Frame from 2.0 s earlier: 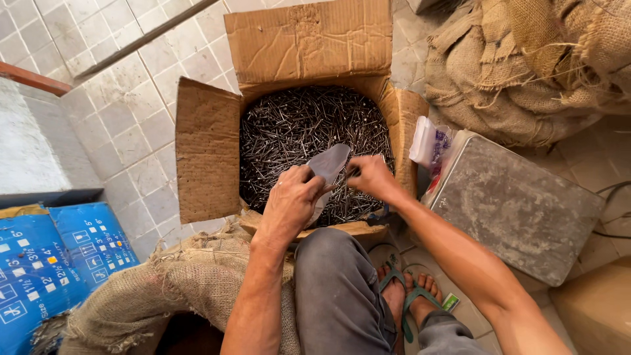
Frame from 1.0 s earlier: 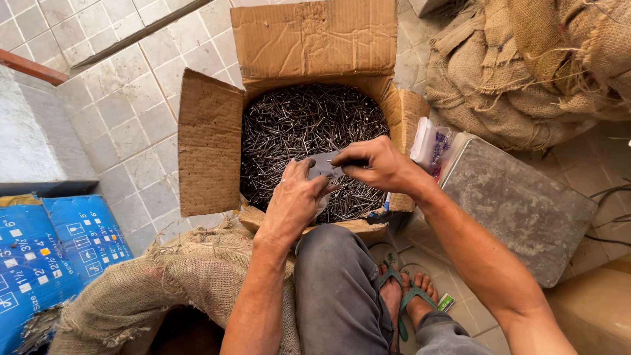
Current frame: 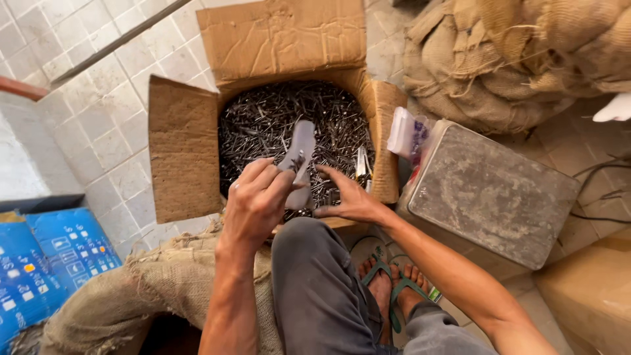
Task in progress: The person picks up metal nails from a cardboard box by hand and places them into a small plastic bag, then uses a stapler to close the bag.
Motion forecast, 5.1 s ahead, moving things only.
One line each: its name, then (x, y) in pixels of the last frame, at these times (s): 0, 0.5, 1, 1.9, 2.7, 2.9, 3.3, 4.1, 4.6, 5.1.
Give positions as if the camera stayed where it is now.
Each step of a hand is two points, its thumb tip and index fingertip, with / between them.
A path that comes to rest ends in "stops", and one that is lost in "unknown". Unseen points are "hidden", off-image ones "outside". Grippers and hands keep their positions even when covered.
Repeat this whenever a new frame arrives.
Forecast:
small clear plastic bag: (299, 166) (478, 124) (592, 198) (574, 198) (544, 205) (535, 201) (555, 202) (546, 197) (562, 197) (568, 200)
left hand: (306, 182)/(297, 177) (521, 186)/(502, 185) (568, 216)/(558, 214) (545, 198)/(541, 194) (538, 198)/(532, 196) (534, 187)/(520, 199) (529, 167)/(510, 193) (529, 189)/(522, 184) (545, 177)/(532, 171) (543, 183)/(536, 182)
right hand: (313, 215)/(316, 164) (523, 192)/(523, 159) (613, 221)/(624, 223) (537, 230)/(597, 189) (576, 223)/(559, 216) (568, 208)/(563, 208) (560, 229)/(604, 220) (569, 226)/(578, 223) (569, 226)/(617, 221) (579, 230)/(604, 225)

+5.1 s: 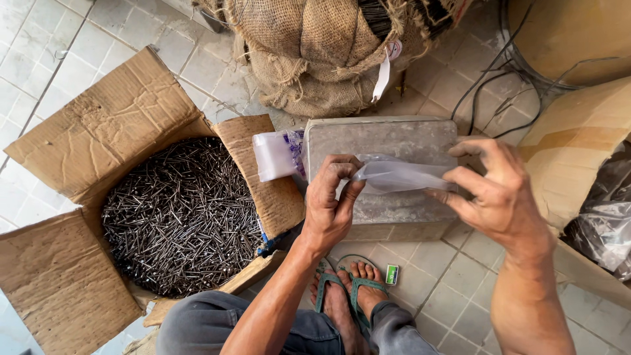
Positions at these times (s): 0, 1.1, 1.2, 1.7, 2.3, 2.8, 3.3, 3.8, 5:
small clear plastic bag: (399, 176) (389, 177) (393, 173) (385, 162) (382, 178) (377, 185) (370, 184) stops
left hand: (360, 177)/(356, 178) (378, 198)/(363, 161) (366, 181)/(360, 178) (349, 158)/(351, 171) (346, 182)/(357, 171) (356, 197)/(351, 195) (345, 174)/(339, 192) (341, 176)/(337, 171) (363, 192)/(350, 192)
right hand: (432, 192)/(447, 180) (412, 185)/(421, 181) (414, 182)/(422, 177) (412, 180)/(439, 149) (397, 201)/(405, 174) (401, 195)/(405, 195) (393, 175)/(394, 180) (393, 197)/(388, 185) (386, 196)/(392, 195)

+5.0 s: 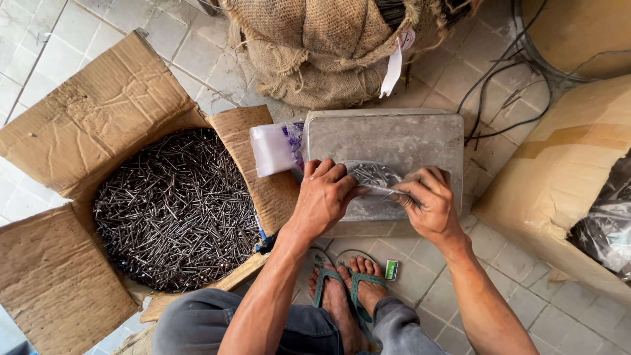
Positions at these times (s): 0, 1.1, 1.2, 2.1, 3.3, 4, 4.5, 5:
small clear plastic bag: (375, 181) (370, 181) (370, 181) (374, 176) (369, 170) (378, 176) (387, 173) (384, 178)
metal stapler with yellow tip: hidden hidden hidden hidden (228, 202) (238, 188) (245, 178) (420, 170)
left hand: (366, 189)/(352, 188) (363, 180)/(355, 192) (362, 179)/(356, 191) (372, 188)/(372, 189) (372, 188)/(376, 185) (380, 179)/(376, 180) (378, 177)/(374, 180) (366, 180)/(365, 183)
right hand: (390, 194)/(395, 192) (383, 196)/(385, 190) (383, 195)/(384, 190) (387, 188)/(387, 184) (337, 176)/(337, 158) (250, 197)/(238, 178) (244, 194)/(222, 175) (414, 151)/(403, 166)

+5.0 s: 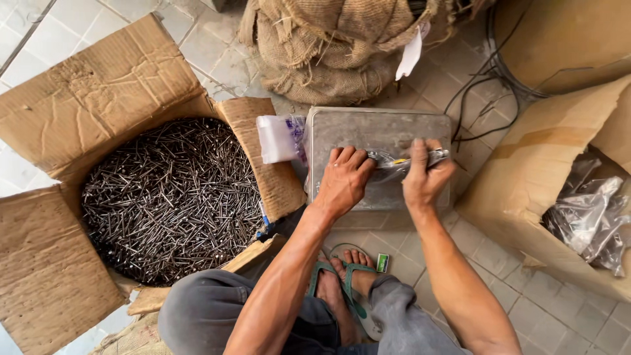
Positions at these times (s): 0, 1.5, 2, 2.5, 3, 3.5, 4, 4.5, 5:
small clear plastic bag: (386, 166) (354, 167) (349, 162) (366, 166) (366, 170) (603, 196) (569, 204) (556, 193) hidden
metal stapler with yellow tip: (419, 158) (371, 161) (366, 155) (391, 150) (388, 172) outside (592, 223) (562, 214) (540, 183)
left hand: (370, 167)/(368, 170) (355, 171)/(352, 157) (355, 169)/(344, 157) (355, 175)/(356, 159) (368, 197)/(359, 152) (365, 206)/(351, 159) (363, 206)/(348, 166) (363, 206)/(348, 168) (355, 201)/(341, 167)
right hand: (417, 138)/(405, 153) (369, 143)/(369, 162) (361, 141)/(367, 161) (398, 114)/(374, 134) (389, 172)/(383, 168) outside (574, 210)/(577, 212) (546, 197)/(551, 198) (529, 175)/(537, 169)

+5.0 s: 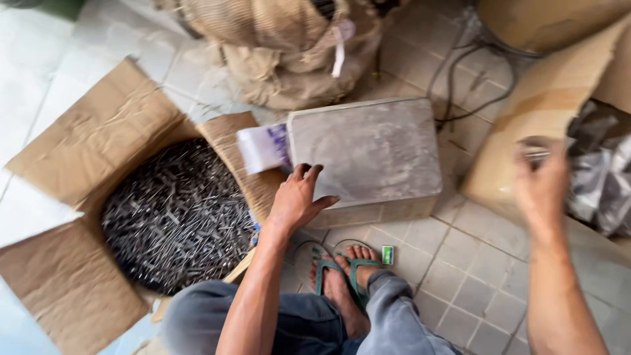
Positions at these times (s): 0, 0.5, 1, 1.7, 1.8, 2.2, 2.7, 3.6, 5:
metal stapler with yellow tip: (534, 155) (236, 192) (253, 208) stops
small clear plastic bag: hidden hidden hidden (265, 154) (260, 160) (211, 189) (207, 242) (178, 265) (190, 240)
left hand: (337, 199)/(321, 168) (190, 218)/(163, 196) (205, 226)/(196, 216) (272, 179)/(270, 160) (265, 177)/(268, 168) (231, 207)/(223, 202) (189, 236)/(188, 253) (166, 256)/(156, 238) (177, 240)/(182, 237)
right hand: (520, 148)/(529, 141) (231, 198)/(226, 179) (229, 175)/(233, 168) (270, 165)/(275, 172) (258, 177)/(262, 179) (231, 200)/(223, 169) (200, 217)/(211, 216) (158, 249)/(170, 240) (194, 190)/(182, 147)

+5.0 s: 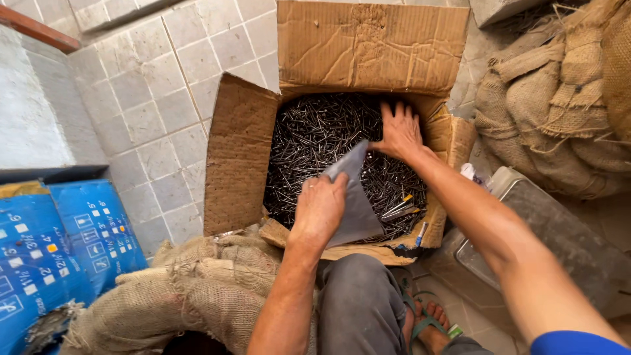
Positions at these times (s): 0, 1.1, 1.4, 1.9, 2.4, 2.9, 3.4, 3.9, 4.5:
small clear plastic bag: (350, 199) (343, 182) (338, 165) (341, 176) (354, 193) (349, 183) (354, 175) stops
handful of metal nails: hidden hidden hidden (378, 150) (367, 163) (361, 165) (361, 166) (356, 166) (356, 165)
left hand: (341, 189)/(343, 188) (327, 177)/(333, 180) (324, 175)/(327, 178) (332, 183)/(332, 188) (342, 185)/(346, 187) (347, 190)/(349, 195) (353, 193)/(352, 195) (350, 191)/(350, 195) (347, 184)/(348, 192)
right hand: (361, 149)/(382, 105) (370, 141)/(377, 112) (368, 144)/(377, 117) (384, 158)/(380, 140) (374, 165)/(371, 139) (371, 176)/(354, 162) (368, 177)/(361, 153) (390, 182)/(380, 141) (381, 173)/(388, 143)

